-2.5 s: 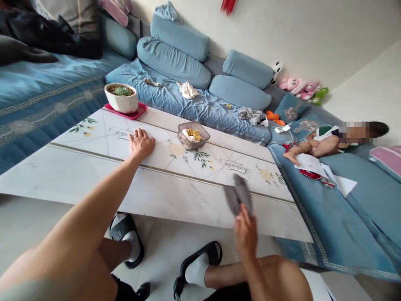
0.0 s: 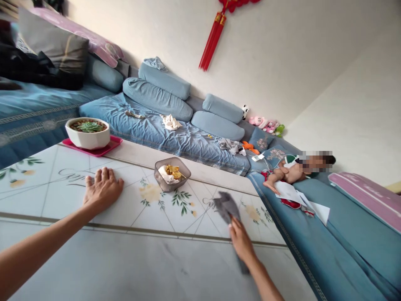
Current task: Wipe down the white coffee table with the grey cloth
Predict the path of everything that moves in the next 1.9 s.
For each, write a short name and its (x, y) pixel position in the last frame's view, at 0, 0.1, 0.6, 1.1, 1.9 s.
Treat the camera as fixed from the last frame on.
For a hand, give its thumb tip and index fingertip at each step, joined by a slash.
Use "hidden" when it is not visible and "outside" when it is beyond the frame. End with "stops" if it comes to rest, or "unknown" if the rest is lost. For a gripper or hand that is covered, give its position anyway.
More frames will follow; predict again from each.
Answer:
grey cleaning cloth: (230, 214) (239, 198) (233, 191) (235, 186) (219, 192)
right hand: (228, 223)/(224, 214) (235, 205)/(232, 198) (228, 196)/(224, 191) (228, 191)/(224, 187) (219, 198)/(215, 192)

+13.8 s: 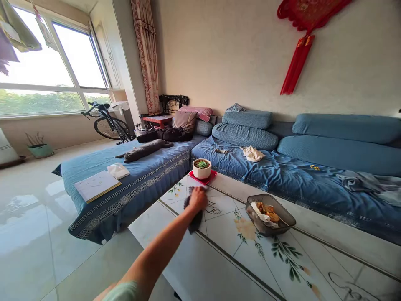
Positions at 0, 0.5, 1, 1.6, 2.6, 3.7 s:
grey cleaning cloth: (195, 210) (172, 253) outside outside (229, 293) outside
left hand: (207, 200)/(210, 199) (192, 232)/(199, 224) outside outside (241, 293)/(255, 282) outside

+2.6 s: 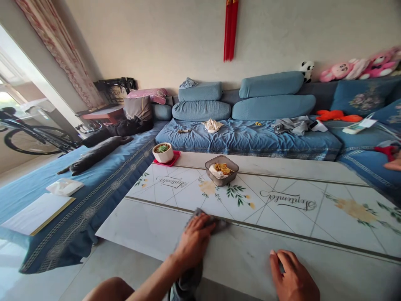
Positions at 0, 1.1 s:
grey cleaning cloth: (199, 236) (226, 256)
left hand: (208, 231)/(217, 220) (236, 249)/(241, 235)

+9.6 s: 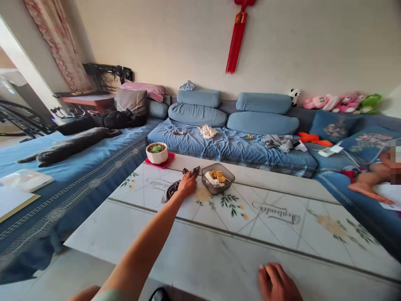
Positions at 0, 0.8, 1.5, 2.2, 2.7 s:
grey cleaning cloth: (180, 185) (169, 217) (182, 256) (133, 232) (156, 243)
left hand: (193, 181)/(195, 173) (182, 210)/(187, 199) (199, 247)/(203, 229) (149, 216)/(153, 206) (164, 234)/(171, 219)
right hand: (261, 266)/(261, 274) (299, 273)/(300, 276) (313, 290)/(303, 261) (316, 292)/(307, 263) (317, 293)/(306, 262)

